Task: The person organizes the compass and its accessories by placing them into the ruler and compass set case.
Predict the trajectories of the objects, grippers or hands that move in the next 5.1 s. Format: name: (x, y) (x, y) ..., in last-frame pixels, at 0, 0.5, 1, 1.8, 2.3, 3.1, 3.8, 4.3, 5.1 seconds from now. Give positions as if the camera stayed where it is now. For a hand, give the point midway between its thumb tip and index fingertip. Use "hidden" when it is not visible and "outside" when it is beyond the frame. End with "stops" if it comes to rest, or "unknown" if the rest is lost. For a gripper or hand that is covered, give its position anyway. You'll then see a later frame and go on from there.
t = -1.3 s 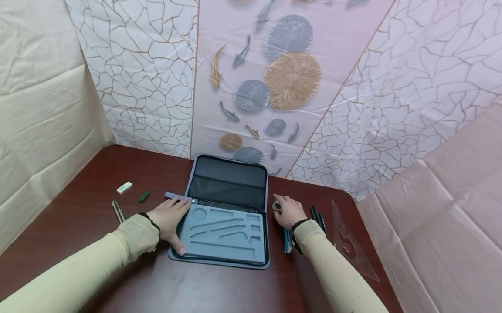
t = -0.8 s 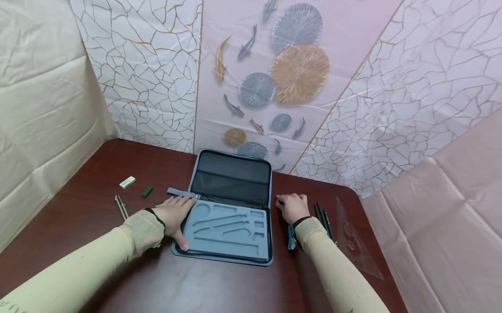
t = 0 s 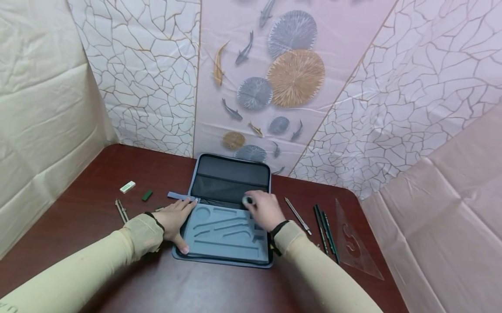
small white tape roll: (248, 201) (208, 213) (204, 213) stops
right hand: (250, 198) (211, 211) (207, 211) (206, 216) (212, 220) (213, 220) (294, 207) (304, 218) (306, 223)

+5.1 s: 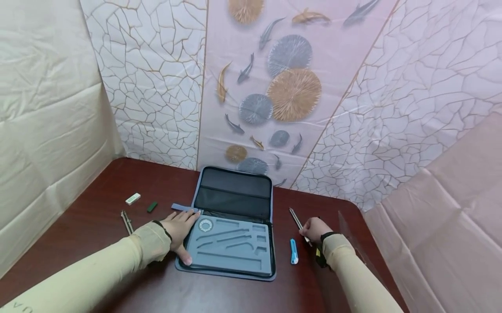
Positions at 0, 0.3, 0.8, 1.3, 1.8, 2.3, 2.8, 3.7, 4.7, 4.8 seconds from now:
silver drawing compass: (300, 227) (298, 225) (233, 224) (218, 234) stops
right hand: (308, 233) (308, 230) (251, 225) (235, 231) (241, 230) (240, 225) (239, 223) (241, 225) (302, 246) (303, 249)

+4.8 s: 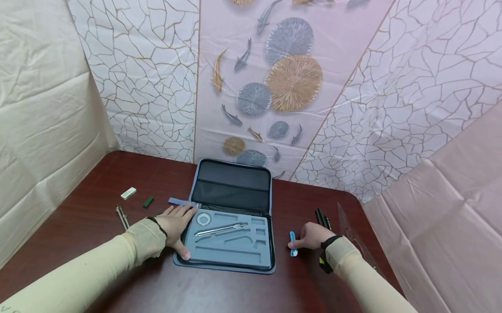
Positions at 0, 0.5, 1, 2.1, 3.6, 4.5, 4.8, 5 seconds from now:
blue utility knife: (293, 243) (292, 244) (292, 236) (234, 241) stops
right hand: (303, 242) (299, 247) (298, 238) (245, 237) (248, 234) (247, 237) (244, 239) (244, 241)

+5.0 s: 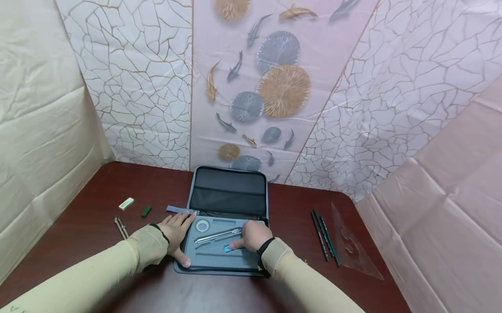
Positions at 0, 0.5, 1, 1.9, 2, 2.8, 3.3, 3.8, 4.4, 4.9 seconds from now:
dark green pencil: (319, 237) (319, 237) (319, 237) (319, 237) (319, 237) (314, 234) (313, 233) (298, 227) (226, 253) (226, 261)
right hand: (242, 244) (243, 243) (242, 242) (243, 241) (247, 238) (323, 234) (322, 237) (305, 231) (245, 255) (240, 258)

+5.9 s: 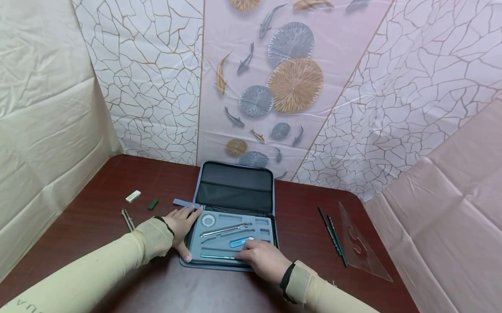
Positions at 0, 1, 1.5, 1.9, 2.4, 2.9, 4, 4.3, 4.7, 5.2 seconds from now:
dark green pencil: (329, 231) (329, 231) (331, 231) (330, 230) (329, 235) (323, 235) (237, 246) (234, 254) stops
right hand: (242, 256) (315, 219) (328, 228) (332, 228) (333, 234) (327, 238) (250, 245) (247, 252) (243, 254) (242, 255)

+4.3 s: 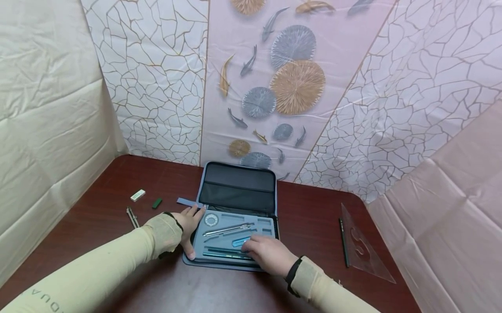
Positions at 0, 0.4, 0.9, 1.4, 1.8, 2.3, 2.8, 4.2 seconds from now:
right hand: (249, 251) (245, 253) (245, 254) (245, 253) (245, 254) (245, 255) (257, 253) (336, 227)

